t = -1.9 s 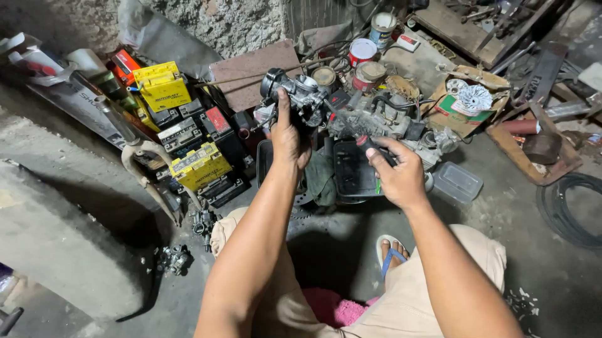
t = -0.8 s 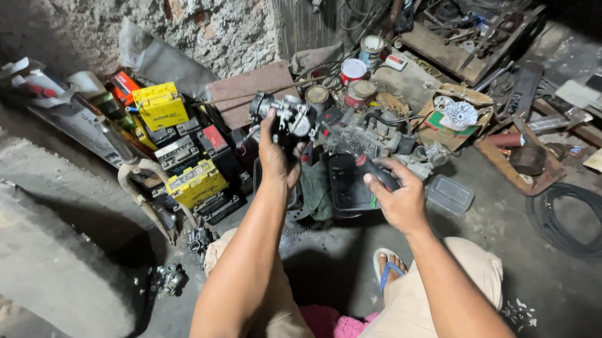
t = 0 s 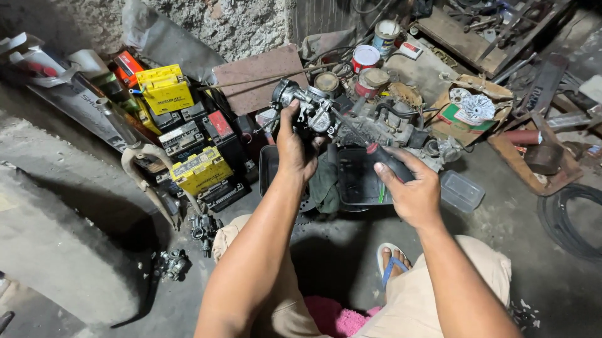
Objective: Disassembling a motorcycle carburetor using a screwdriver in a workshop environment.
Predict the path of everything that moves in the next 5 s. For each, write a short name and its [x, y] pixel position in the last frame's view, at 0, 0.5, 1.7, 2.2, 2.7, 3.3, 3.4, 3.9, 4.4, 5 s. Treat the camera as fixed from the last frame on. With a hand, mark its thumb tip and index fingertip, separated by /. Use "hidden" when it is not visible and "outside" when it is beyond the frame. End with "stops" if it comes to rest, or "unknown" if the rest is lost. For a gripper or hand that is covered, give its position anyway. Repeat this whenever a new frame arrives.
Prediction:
left hand: [299, 101]/[304, 102] [297, 103]/[301, 102] [301, 103]/[297, 112] [302, 103]/[298, 108] [302, 103]/[297, 110] [302, 100]/[296, 109] [300, 102]/[295, 110] [301, 103]/[297, 110] stops
right hand: [380, 164]/[386, 151] [379, 165]/[385, 153] [402, 159]/[395, 156] [416, 152]/[399, 161] [407, 157]/[400, 151] [404, 158]/[393, 153] [396, 160]/[398, 154] [414, 152]/[406, 148] [410, 155]/[410, 145] [413, 153]/[415, 144]

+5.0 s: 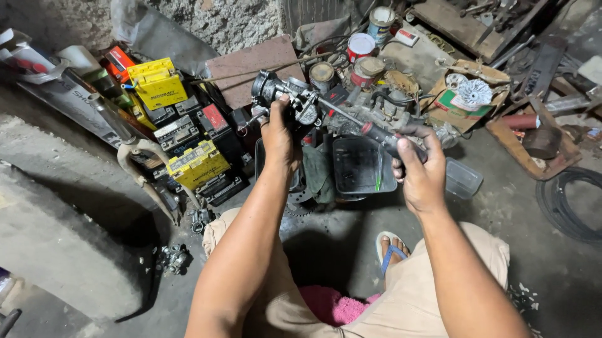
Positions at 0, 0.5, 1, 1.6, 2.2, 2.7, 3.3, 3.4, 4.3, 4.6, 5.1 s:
right hand: [402, 137]/[405, 128] [395, 140]/[402, 129] [398, 138]/[400, 131] [409, 134]/[403, 129] [410, 134]/[402, 133] [407, 135]/[399, 132] [411, 135]/[400, 133] [404, 137]/[403, 132] [400, 140]/[398, 137] [391, 145]/[404, 136] [412, 134]/[402, 135]

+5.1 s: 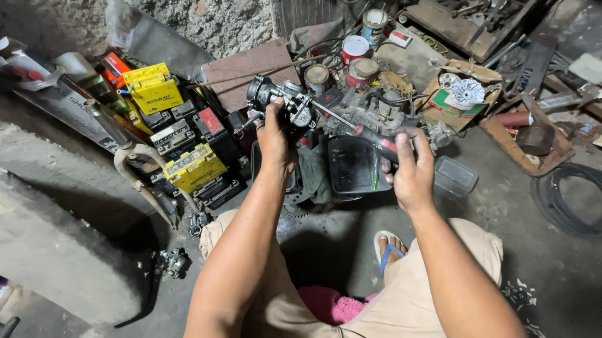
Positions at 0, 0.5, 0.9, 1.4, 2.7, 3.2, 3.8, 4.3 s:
right hand: [403, 133]/[394, 134] [386, 141]/[395, 130] [387, 140]/[393, 131] [400, 136]/[394, 134] [404, 135]/[396, 133] [385, 144]/[399, 129] [390, 140]/[399, 128] [401, 136]/[392, 132]

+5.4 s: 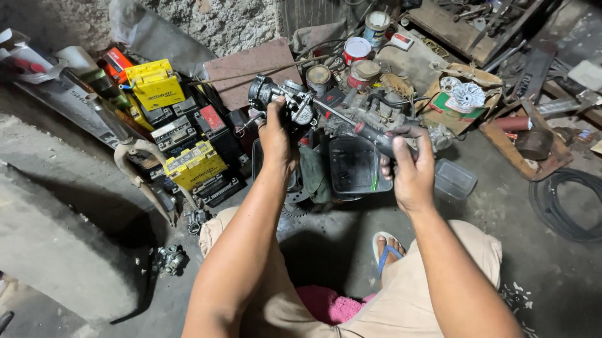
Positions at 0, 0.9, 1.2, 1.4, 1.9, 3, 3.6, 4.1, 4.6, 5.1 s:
right hand: [398, 136]/[398, 129] [399, 136]/[392, 130] [405, 134]/[392, 129] [383, 144]/[397, 126] [396, 139]/[394, 131] [389, 139]/[395, 129] [386, 140]/[394, 129] [400, 136]/[392, 134] [385, 143]/[397, 128] [400, 136]/[391, 132]

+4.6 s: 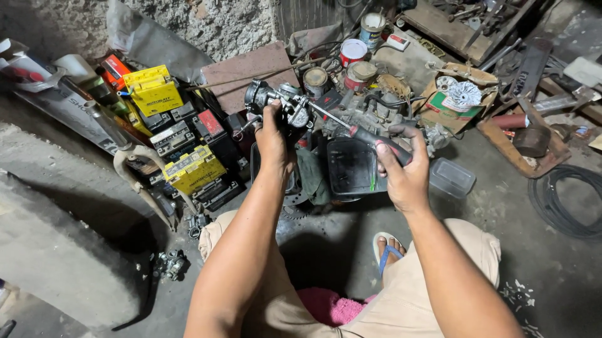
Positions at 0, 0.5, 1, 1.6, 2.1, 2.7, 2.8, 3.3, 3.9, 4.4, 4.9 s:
right hand: [380, 143]/[392, 128] [395, 136]/[386, 132] [381, 141]/[392, 128] [385, 139]/[394, 127] [401, 134]/[395, 130] [393, 137]/[394, 128] [396, 135]/[392, 129] [390, 137]/[394, 129] [384, 142]/[395, 127] [388, 138]/[391, 130] [391, 138]/[392, 131]

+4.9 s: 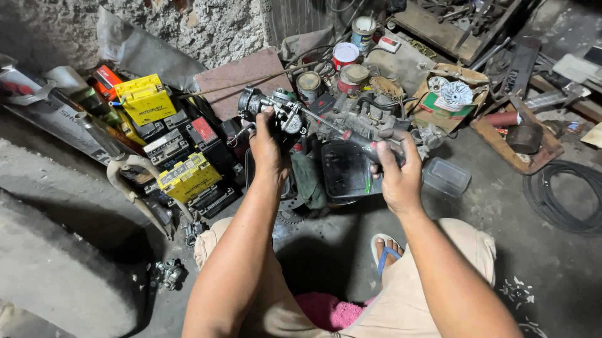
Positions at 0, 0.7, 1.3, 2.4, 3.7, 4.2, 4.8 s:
red and black screwdriver: [346, 135] [349, 133] [351, 117] [353, 122] stops
right hand: [381, 141]/[382, 134] [388, 134]/[387, 134] [387, 109]/[382, 118] [397, 113]/[386, 121] [392, 119]/[386, 121] [384, 121]/[390, 116] [394, 119]/[386, 120]

